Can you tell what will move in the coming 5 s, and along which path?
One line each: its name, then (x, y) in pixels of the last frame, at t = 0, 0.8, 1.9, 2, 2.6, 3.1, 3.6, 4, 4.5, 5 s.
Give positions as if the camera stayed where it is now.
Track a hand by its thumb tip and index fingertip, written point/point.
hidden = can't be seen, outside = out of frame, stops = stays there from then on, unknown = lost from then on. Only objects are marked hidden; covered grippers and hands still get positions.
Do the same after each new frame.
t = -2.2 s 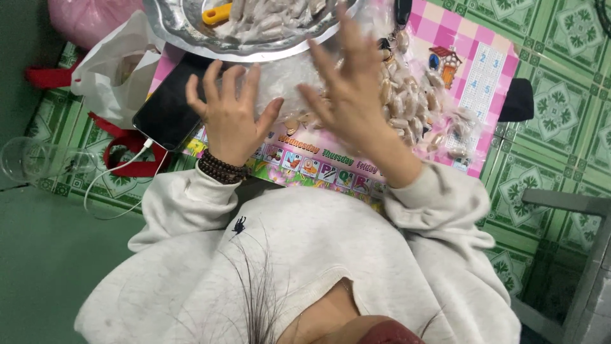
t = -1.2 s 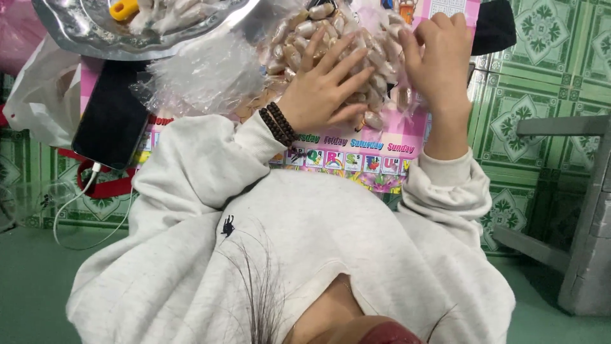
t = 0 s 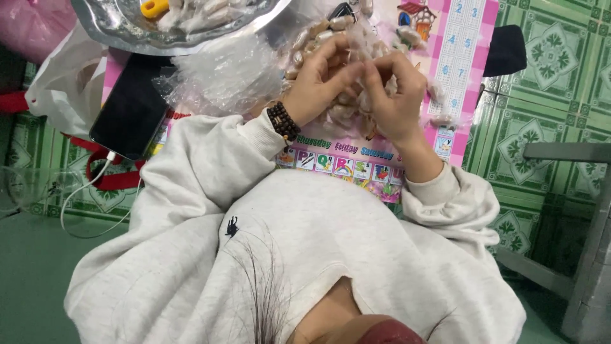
clear plastic wrapper: (364, 46) (362, 57) (375, 58) (392, 47) (378, 52) (367, 57) (374, 57) (373, 55) (370, 60) (368, 65)
left hand: (358, 71)/(361, 45) (353, 76)/(344, 17) (350, 73)/(341, 13) (347, 64)/(332, 8) (362, 71)/(351, 52) (354, 67)/(354, 63) (346, 60)/(349, 59) (354, 65)/(349, 65) (351, 64)/(350, 66) (347, 59)/(345, 64)
right hand: (367, 67)/(370, 74) (373, 63)/(375, 69) (388, 56)/(388, 58) (408, 48)/(413, 49) (384, 63)/(397, 61) (373, 69)/(380, 61) (400, 59)/(399, 60) (388, 65)/(388, 63) (386, 64)/(374, 74) (389, 60)/(380, 59)

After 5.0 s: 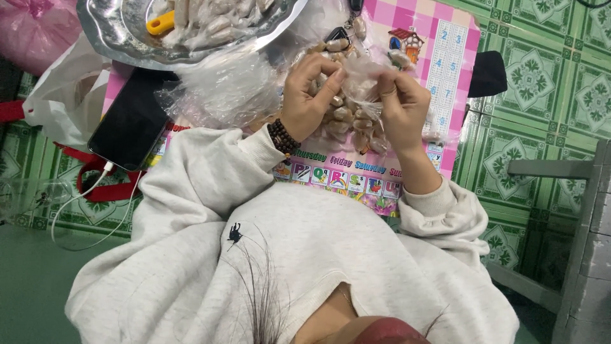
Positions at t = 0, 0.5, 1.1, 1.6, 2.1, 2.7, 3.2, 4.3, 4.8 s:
left hand: (342, 74)/(340, 78) (336, 76)/(336, 81) (340, 76)/(342, 81) (339, 71)/(339, 74) (337, 70)/(339, 78) (361, 100)/(357, 95) (345, 87)/(343, 77) (343, 77)/(342, 72) (340, 78)/(343, 73)
right hand: (380, 76)/(372, 75) (375, 80)/(366, 87) (379, 84)/(363, 88) (385, 79)/(375, 86) (389, 77)/(381, 91) (384, 74)/(392, 52) (381, 85)/(379, 85) (393, 74)/(390, 77) (386, 77)/(388, 69)

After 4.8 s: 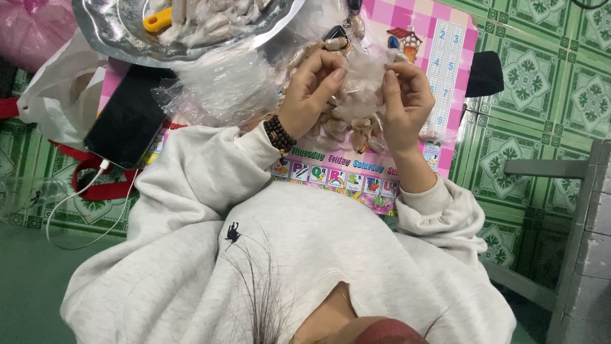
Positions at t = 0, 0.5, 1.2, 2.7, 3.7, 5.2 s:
clear plastic wrapper: (362, 84) (355, 96) (357, 90) (361, 75) (365, 59) (355, 97)
left hand: (340, 77)/(344, 72) (349, 84)/(357, 77) (341, 69)/(343, 75) (340, 68)/(337, 72) (346, 77)/(330, 33) (344, 86)/(349, 76)
right hand: (386, 76)/(389, 68) (369, 84)/(365, 78) (385, 74)/(374, 86) (390, 72)/(383, 99) (371, 85)/(366, 90) (360, 90)/(366, 79)

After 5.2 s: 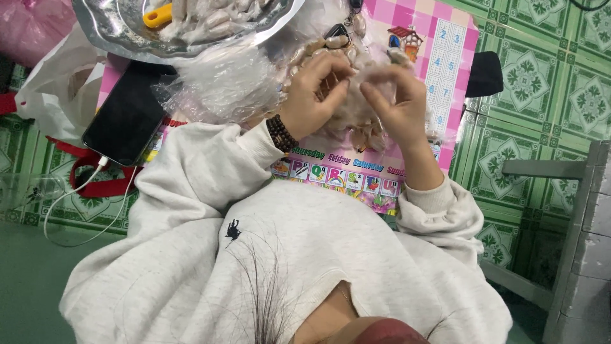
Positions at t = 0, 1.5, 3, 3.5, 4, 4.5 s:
clear plastic wrapper: (356, 96) (349, 115) (358, 99) (364, 100) (367, 98) (359, 99)
left hand: (345, 84)/(350, 74) (353, 83)/(350, 86) (350, 75)/(359, 75) (352, 81)/(363, 78) (349, 79)/(359, 79) (348, 75)/(356, 75)
right hand: (362, 88)/(367, 77) (359, 98)/(359, 100) (376, 73)/(366, 79) (392, 67)/(384, 75) (395, 63)/(390, 73) (372, 124)/(385, 54)

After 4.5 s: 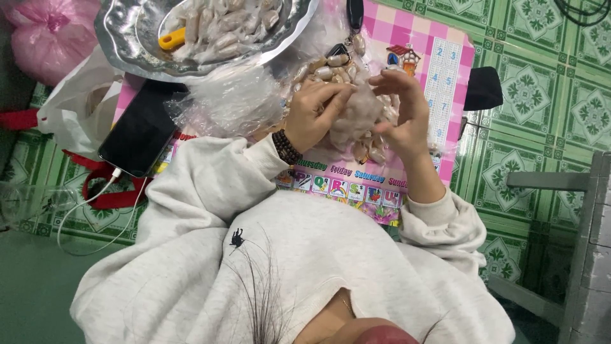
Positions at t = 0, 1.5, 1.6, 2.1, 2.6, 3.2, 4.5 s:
clear plastic wrapper: (359, 113) (359, 115) (361, 112) (361, 106) (365, 89) (367, 75) (367, 93)
left hand: (348, 91)/(355, 90) (336, 84)/(352, 85) (334, 88)/(354, 88) (349, 98)/(353, 79) (341, 85)/(342, 85) (347, 89)/(344, 63) (347, 98)/(343, 51)
right hand: (371, 135)/(382, 71) (382, 87)/(372, 85) (380, 91)/(385, 74) (385, 90)/(410, 68) (391, 88)/(405, 71) (381, 92)/(382, 97) (386, 94)/(403, 95)

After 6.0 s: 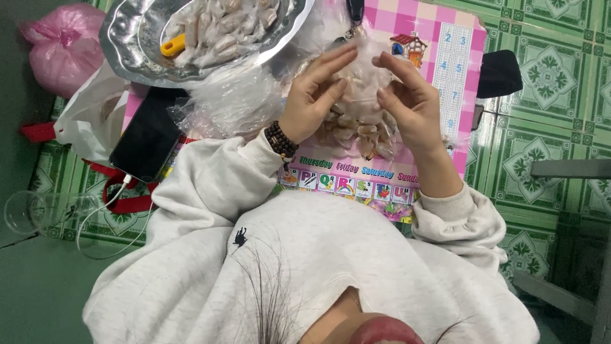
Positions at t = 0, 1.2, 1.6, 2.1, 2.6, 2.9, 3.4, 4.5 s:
clear plastic wrapper: (364, 81) (375, 42) (206, 56) (220, 101) (233, 101) (236, 105) (241, 98) (241, 98)
left hand: (348, 86)/(355, 54) (254, 81)/(225, 22) (263, 121)/(237, 82) (222, 96)/(213, 69) (234, 94)/(235, 78) (240, 102)/(237, 81) (241, 97)/(224, 76) (264, 121)/(228, 84)
right hand: (376, 94)/(384, 56) (400, 68)/(403, 17) (255, 70)/(208, 71) (258, 97)/(224, 89) (255, 112)/(239, 92) (256, 102)/(243, 88) (261, 99)/(251, 72) (276, 63)/(283, 19)

